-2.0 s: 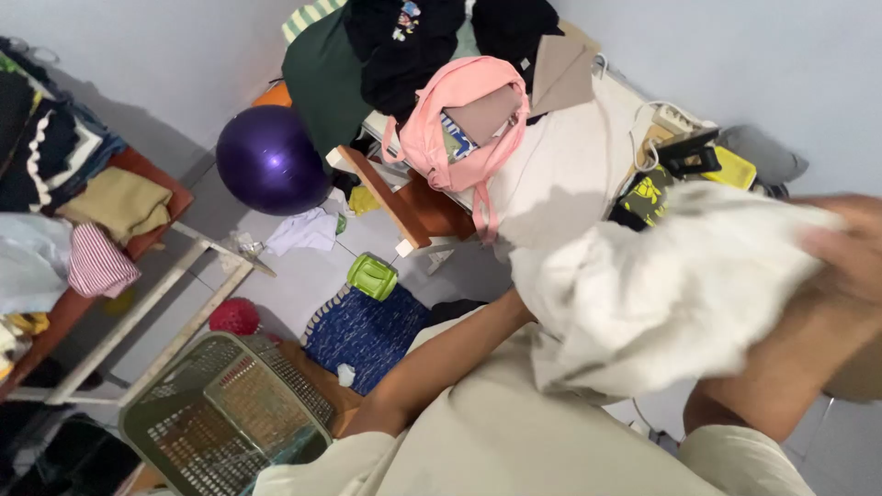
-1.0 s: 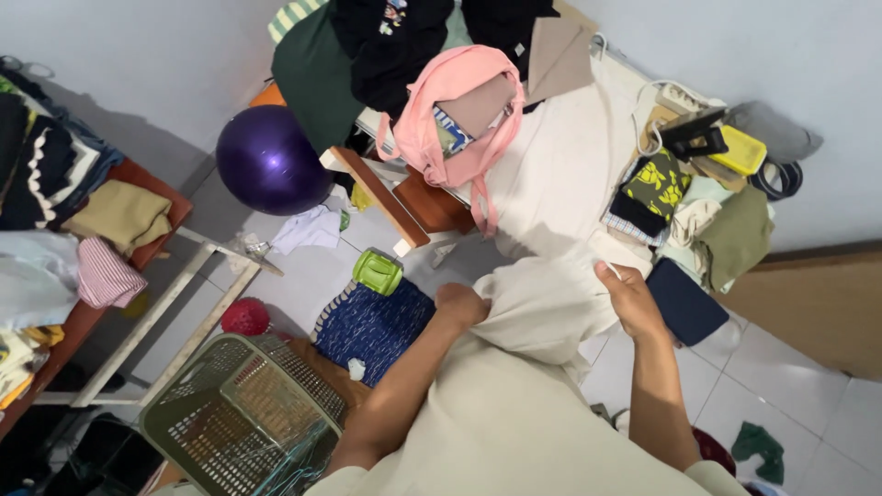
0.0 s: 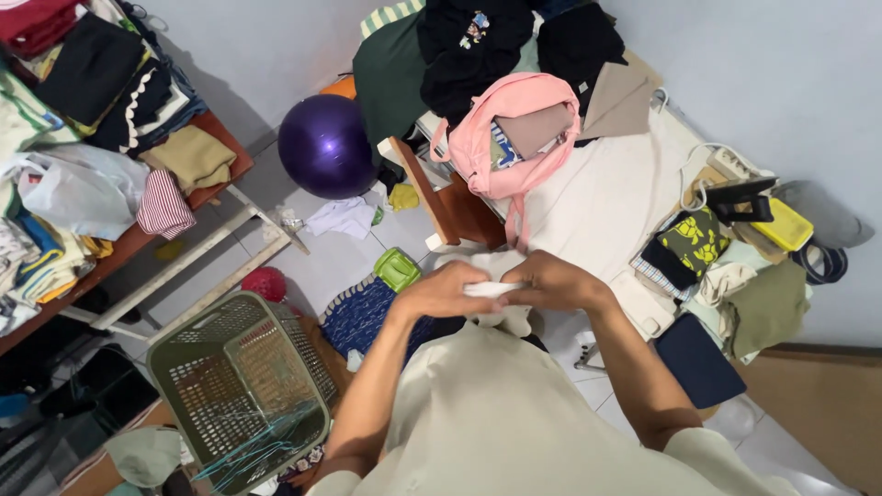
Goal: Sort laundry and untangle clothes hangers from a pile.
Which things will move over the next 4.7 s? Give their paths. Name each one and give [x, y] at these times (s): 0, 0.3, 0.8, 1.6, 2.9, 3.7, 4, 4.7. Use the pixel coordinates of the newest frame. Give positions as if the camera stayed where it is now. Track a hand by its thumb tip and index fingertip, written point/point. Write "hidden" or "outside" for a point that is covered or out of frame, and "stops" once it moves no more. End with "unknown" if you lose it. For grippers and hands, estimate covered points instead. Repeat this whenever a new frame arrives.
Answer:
off-white button-up shirt: [493, 289] [444, 300] [414, 316] [465, 297] [462, 292] [480, 267] [472, 263] [515, 266]
left hand: [500, 302]/[494, 285] [440, 288]/[420, 296] [457, 293]/[450, 302] [424, 282]/[420, 283] [373, 298]/[370, 286] [503, 256]/[479, 229] [466, 228]/[478, 235] [489, 220]/[484, 197]
right hand: [504, 306]/[504, 297] [514, 307]/[524, 301] [471, 309]/[454, 248] [519, 271]/[517, 276] [559, 208]/[567, 201] [489, 192]/[502, 172] [488, 236]/[492, 210] [575, 245]/[587, 245]

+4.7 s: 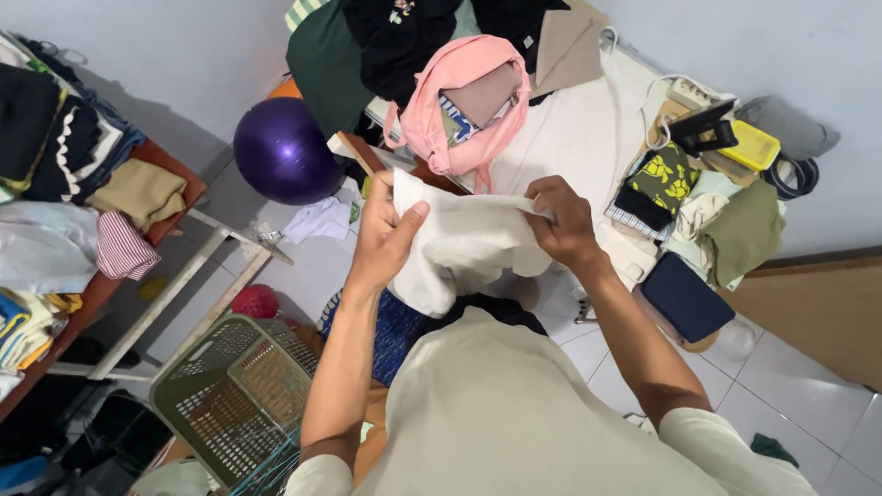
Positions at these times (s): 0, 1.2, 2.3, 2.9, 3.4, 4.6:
off-white button-up shirt: [466, 245] [457, 258] [599, 198] [593, 172] [540, 213] [399, 297]
left hand: [425, 204]/[418, 181] [410, 237]/[411, 224] [477, 284]/[475, 257] [531, 212]/[523, 174] [411, 165]/[407, 146] [472, 235]/[484, 180]
right hand: [526, 212]/[537, 209] [493, 251]/[502, 239] [703, 54]/[722, 61] [719, 56]/[733, 62] [671, 136]/[690, 139] [485, 210]/[475, 214]

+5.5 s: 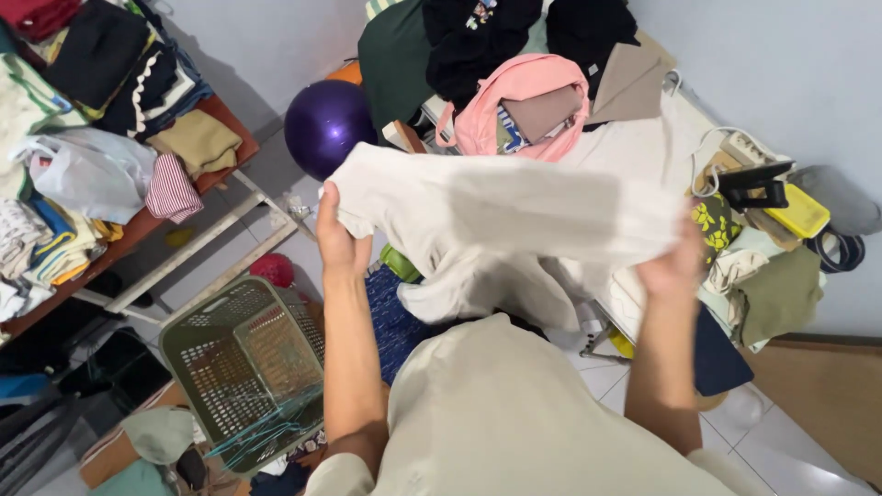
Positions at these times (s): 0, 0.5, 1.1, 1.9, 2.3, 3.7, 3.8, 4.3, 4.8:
off-white button-up shirt: [503, 227] [479, 267] [485, 305] [571, 337] [617, 324] [798, 197] [764, 172] [601, 135] [607, 167]
left hand: [337, 183]/[363, 168] [486, 201]/[478, 176] [479, 361]/[493, 350] [455, 366]/[450, 344] [484, 307]/[467, 309] [638, 198]/[623, 198] [608, 172]/[596, 173] [507, 102]/[499, 108] [496, 141]/[491, 145]
right hand: [669, 219]/[642, 194] [625, 231]/[620, 215] [537, 281]/[521, 271] [661, 261]/[647, 244] [723, 256]/[730, 247] outside outside [628, 85]/[633, 84] [571, 315]/[574, 325]

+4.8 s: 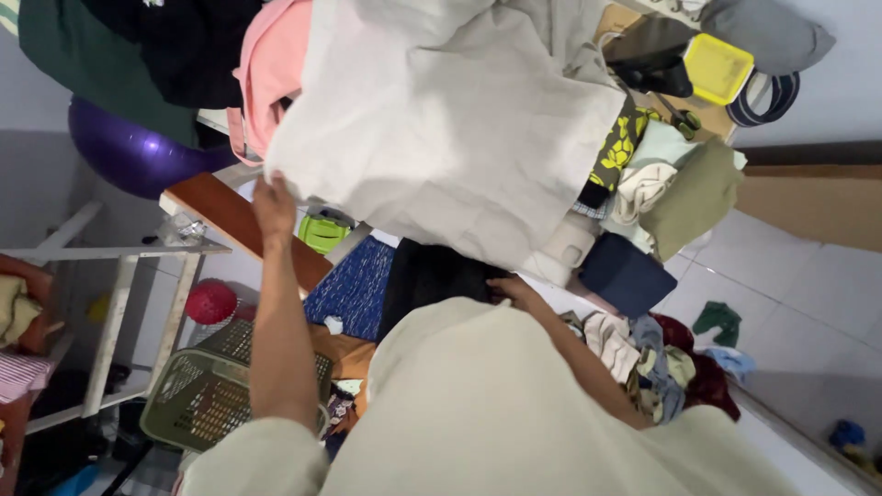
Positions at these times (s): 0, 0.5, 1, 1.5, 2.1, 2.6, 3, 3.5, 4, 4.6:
off-white button-up shirt: [448, 124] [453, 140] [444, 156] [423, 152] [453, 139] [498, 82] [499, 50] [444, 44] [460, 71] [475, 54]
left hand: [286, 168]/[287, 168] [278, 189]/[275, 202] [289, 222]/[284, 220] [226, 171]/[263, 165] [279, 126]/[305, 122] outside [386, 108]/[366, 85] [288, 68]/[285, 71] [302, 74]/[288, 72] [346, 33]/outside
right hand: [482, 284]/[489, 290] [468, 280]/[481, 259] [470, 302]/[468, 294] [487, 290]/[468, 276] [509, 297]/[527, 282] [611, 193]/[617, 187] [497, 129]/[531, 100] outside [509, 231]/[505, 222] [585, 99]/[594, 79]

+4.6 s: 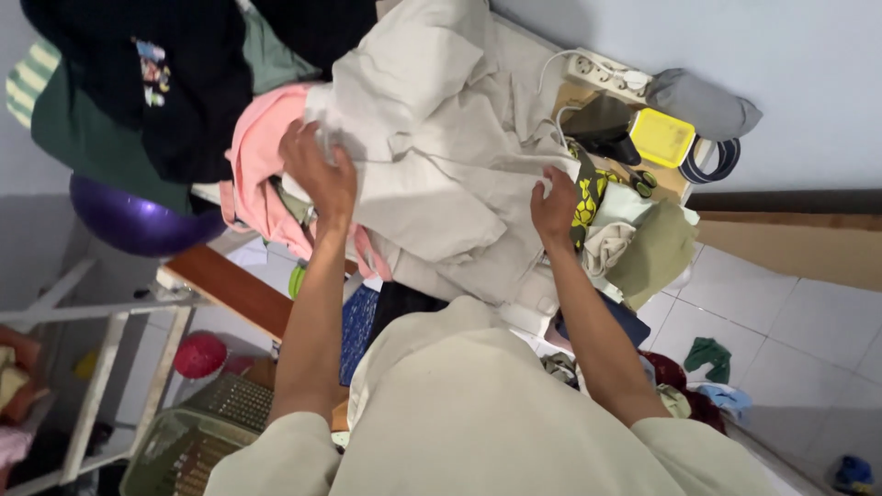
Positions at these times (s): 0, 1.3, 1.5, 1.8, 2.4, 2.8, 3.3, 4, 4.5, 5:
off-white button-up shirt: [441, 152] [434, 157] [429, 169] [417, 175] [409, 175] [394, 170] [383, 178] [430, 212] [419, 203] [426, 195]
left hand: [331, 143]/[308, 120] [326, 74]/[329, 113] [348, 169]/[342, 172] [341, 205]/[345, 192] [346, 190]/[342, 170] [341, 201]/[310, 197] [311, 190]/[308, 184] [460, 284]/[458, 266] [398, 228]/[367, 242] [399, 221]/[404, 217]
right hand: [539, 180]/[545, 165] [556, 244]/[553, 232] [497, 274]/[503, 254] [452, 242]/[464, 212] [453, 192]/[438, 161] [401, 136]/[404, 82] [350, 96]/[345, 87] [501, 189]/[493, 172] [444, 158]/[452, 117] [444, 168]/[455, 138]

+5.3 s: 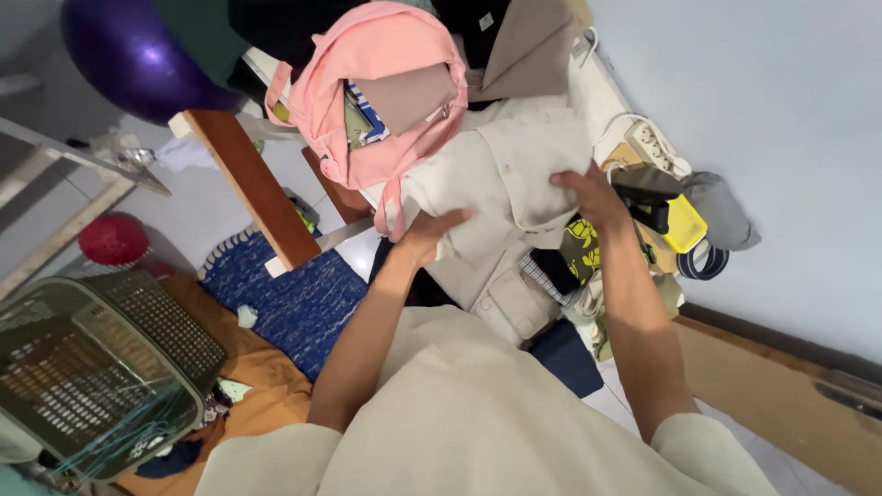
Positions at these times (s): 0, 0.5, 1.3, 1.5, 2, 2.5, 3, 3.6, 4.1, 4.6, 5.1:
off-white button-up shirt: [499, 179] [517, 301] [212, 451] outside [74, 477] [62, 381] [65, 363] stops
bunch of teal and silver wire hangers: [131, 430] [131, 430] [131, 430] [131, 430] [131, 430] [131, 430] [131, 430] [131, 427] [126, 450] outside outside
left hand: [457, 205]/[462, 193] [480, 356]/[508, 322] outside/[163, 464] outside outside [64, 398]/[61, 414] [102, 356]/[97, 373] [104, 465]/[124, 472] [103, 460]/[121, 437] outside outside
right hand: [555, 181]/[554, 149] [588, 259]/[598, 193] [193, 398]/[162, 361] [142, 460]/[117, 429] [57, 442]/[39, 432] [57, 352]/[59, 350] [77, 333]/[51, 322] [118, 397]/[140, 385] [109, 452]/[117, 443] outside outside

